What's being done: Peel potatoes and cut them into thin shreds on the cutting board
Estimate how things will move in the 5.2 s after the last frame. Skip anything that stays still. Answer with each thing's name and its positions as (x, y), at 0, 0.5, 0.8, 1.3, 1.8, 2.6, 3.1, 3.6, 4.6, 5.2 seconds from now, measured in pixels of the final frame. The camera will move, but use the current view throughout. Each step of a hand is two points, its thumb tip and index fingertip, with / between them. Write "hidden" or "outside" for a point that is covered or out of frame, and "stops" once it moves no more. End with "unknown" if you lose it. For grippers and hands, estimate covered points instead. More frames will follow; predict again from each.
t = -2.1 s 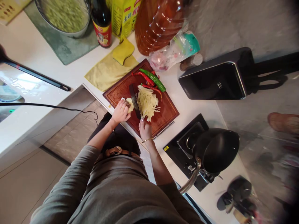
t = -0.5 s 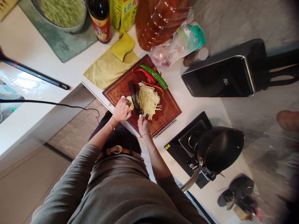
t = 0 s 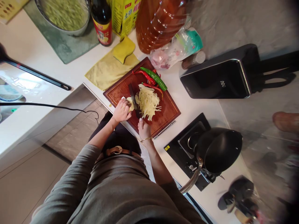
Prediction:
left hand: (131, 112)/(131, 106) (131, 112)/(132, 107) (131, 112)/(131, 107) (131, 112)/(131, 107) (131, 113)/(128, 103) (132, 112)/(128, 103) (132, 109)/(128, 100) (129, 106)/(127, 101) (126, 104)/(127, 100) (126, 104)/(127, 100)

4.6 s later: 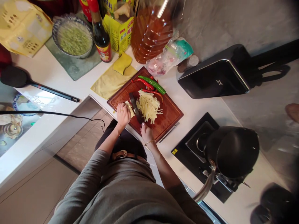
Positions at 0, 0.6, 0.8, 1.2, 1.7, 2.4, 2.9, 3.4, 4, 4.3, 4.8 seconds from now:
black kitchen knife: (135, 108) (132, 107) (134, 108) (134, 111) (133, 109) (133, 110) (133, 109) (131, 108) (133, 108) (132, 109) (131, 113)
right hand: (143, 122)/(138, 130) (138, 122)/(138, 128) (140, 121)/(136, 128) (141, 125)/(138, 132) (138, 122)/(137, 128) (141, 124)/(138, 132) (142, 124)/(138, 131) (138, 121)/(136, 128) (141, 123)/(137, 131) (141, 124)/(138, 132) (138, 128)/(137, 132)

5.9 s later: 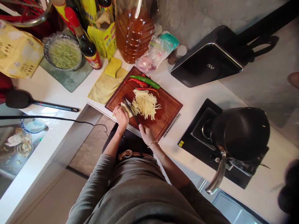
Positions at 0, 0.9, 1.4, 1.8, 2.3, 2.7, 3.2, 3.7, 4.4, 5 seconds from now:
right hand: (140, 124)/(138, 130) (141, 119)/(138, 127) (138, 124)/(137, 129) (136, 122)/(137, 127) (139, 122)/(138, 129) (138, 124)/(138, 129) (138, 119)/(135, 126) (138, 123)/(137, 129) (136, 120)/(135, 127) (138, 126)/(137, 131)

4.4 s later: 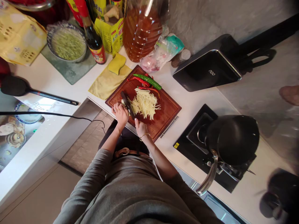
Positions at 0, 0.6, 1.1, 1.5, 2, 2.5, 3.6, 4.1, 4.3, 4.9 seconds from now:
left hand: (125, 108)/(123, 106) (123, 110)/(121, 105) (124, 110)/(122, 105) (125, 109)/(123, 105) (128, 108)/(128, 100) (123, 107)/(123, 101) (123, 109)/(120, 105) (122, 109)/(119, 105) (122, 109)/(119, 105) (121, 110)/(117, 104)

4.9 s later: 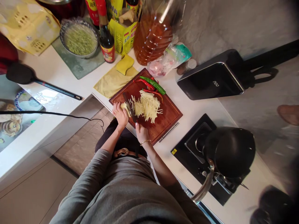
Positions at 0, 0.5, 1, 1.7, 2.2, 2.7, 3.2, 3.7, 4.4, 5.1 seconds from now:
black kitchen knife: (130, 108) (129, 109) (135, 104) (129, 112) (132, 107) (127, 111) (134, 105) (127, 110) (133, 105) (127, 109)
left hand: (124, 109)/(120, 103) (124, 109)/(122, 104) (124, 110)/(122, 105) (124, 110)/(122, 106) (123, 110)/(121, 106) (123, 110)/(122, 106) (123, 111)/(122, 107) (123, 110)/(122, 107) (123, 111)/(122, 108) (124, 112)/(123, 110)

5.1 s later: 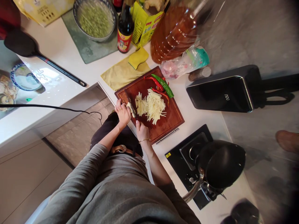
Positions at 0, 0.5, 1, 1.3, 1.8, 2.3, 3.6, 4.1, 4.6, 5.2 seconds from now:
black kitchen knife: (131, 105) (138, 100) (131, 105) (137, 100) (140, 101) (140, 100) (139, 100) (137, 102) stops
stack of potato slices: (129, 108) (129, 108) (129, 108) (129, 108) (130, 108) (135, 106) (135, 106) stops
left hand: (128, 107)/(127, 105) (128, 107)/(127, 105) (128, 107)/(127, 105) (127, 107)/(127, 106) (131, 106)/(130, 103) (135, 106)/(134, 105) (133, 105)/(133, 104) (133, 106)/(133, 104) (132, 104)/(131, 102) (132, 105)/(130, 102)
right hand: (137, 121)/(136, 123) (143, 116)/(137, 124) (136, 118)/(135, 122) (143, 117)/(137, 124) (144, 117)/(138, 125) (144, 117)/(138, 124) (143, 116)/(137, 123) (141, 118)/(136, 125) (139, 118)/(135, 123) (139, 116)/(135, 122)

